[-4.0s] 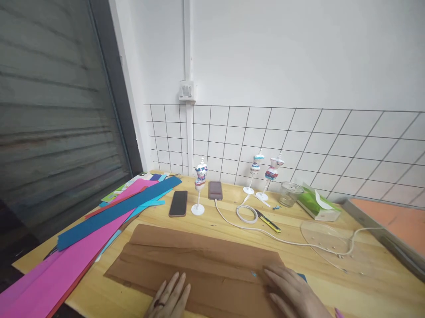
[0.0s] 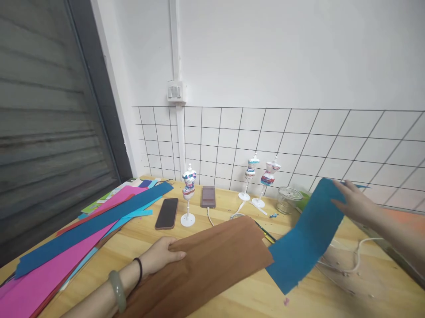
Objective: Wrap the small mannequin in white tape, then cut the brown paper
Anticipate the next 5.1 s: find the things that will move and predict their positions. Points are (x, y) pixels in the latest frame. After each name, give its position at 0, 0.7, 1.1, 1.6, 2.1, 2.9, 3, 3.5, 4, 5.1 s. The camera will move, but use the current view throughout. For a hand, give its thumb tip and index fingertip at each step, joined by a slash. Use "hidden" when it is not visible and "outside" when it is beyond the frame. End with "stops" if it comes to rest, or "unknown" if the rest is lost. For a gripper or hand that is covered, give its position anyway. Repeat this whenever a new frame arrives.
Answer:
brown paper sheet: (189, 269) (159, 272) (148, 250) (148, 244) (143, 241) (148, 238) (146, 239) stops
black and yellow snips: (266, 233) (266, 233) (266, 233) (266, 233) (266, 233) (260, 228) (259, 227) (269, 222) (246, 269) (238, 272)
left hand: (189, 255)/(188, 253) (161, 259)/(168, 251) (150, 234)/(151, 223) (180, 280)/(192, 252) (180, 281)/(192, 254) (199, 264)/(202, 268) (202, 268)/(207, 266) (214, 265)/(213, 268) (218, 266)/(218, 264) (218, 266)/(217, 266)
right hand: (332, 193)/(336, 181) (252, 281)/(239, 267) (225, 287)/(217, 279) (229, 284)/(215, 264) (226, 272)/(218, 265) (262, 231)/(264, 232) (262, 231)/(264, 232) (278, 229)/(271, 222) (249, 272)/(248, 270) (239, 273)/(239, 273)

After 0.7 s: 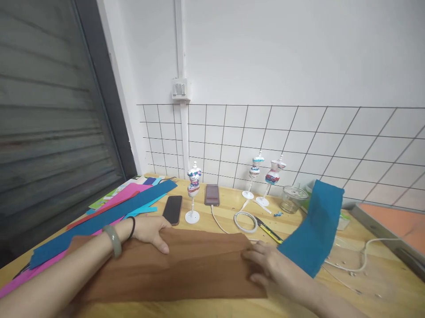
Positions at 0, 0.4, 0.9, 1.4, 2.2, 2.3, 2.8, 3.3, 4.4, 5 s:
brown paper sheet: (166, 267) (155, 245) (154, 240) (150, 237) (154, 234) (152, 235) stops
black and yellow snips: (269, 231) (269, 231) (269, 231) (269, 231) (264, 226) (263, 225) (273, 220) (251, 266) (242, 268) (240, 269)
left hand: (168, 254)/(174, 247) (156, 230)/(157, 219) (186, 275)/(198, 248) (186, 275)/(197, 251) (204, 260)/(207, 264) (207, 264)/(212, 262) (219, 261)/(218, 264) (223, 262)/(223, 261) stops
right hand: (257, 277)/(244, 263) (230, 283)/(222, 274) (234, 280)/(220, 260) (231, 268)/(223, 262) (266, 229)/(268, 230) (266, 229)/(269, 230) (282, 228)/(275, 221) (254, 269)/(252, 267) (244, 269)/(244, 269) (242, 268)/(244, 272)

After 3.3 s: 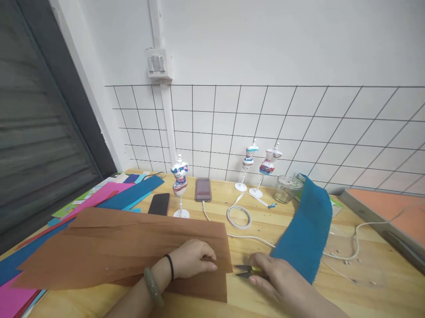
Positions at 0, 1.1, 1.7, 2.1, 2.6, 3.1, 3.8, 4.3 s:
black and yellow snips: (248, 271) (238, 273) (236, 274) (234, 275) (230, 276) (229, 276) (223, 277) (224, 280)
left hand: (217, 270)/(217, 267) (217, 270)/(215, 268) (218, 271)/(215, 268) (217, 270)/(214, 270) (217, 270)/(215, 269) (217, 270)/(215, 269) (217, 271)/(215, 269) (210, 276)/(213, 259)
right hand: (252, 276)/(250, 273) (241, 276)/(240, 274) (238, 275)/(240, 278) (237, 276)/(237, 276) (232, 275)/(239, 280) (230, 276)/(239, 281) (226, 279)/(232, 279) (227, 279)/(233, 278)

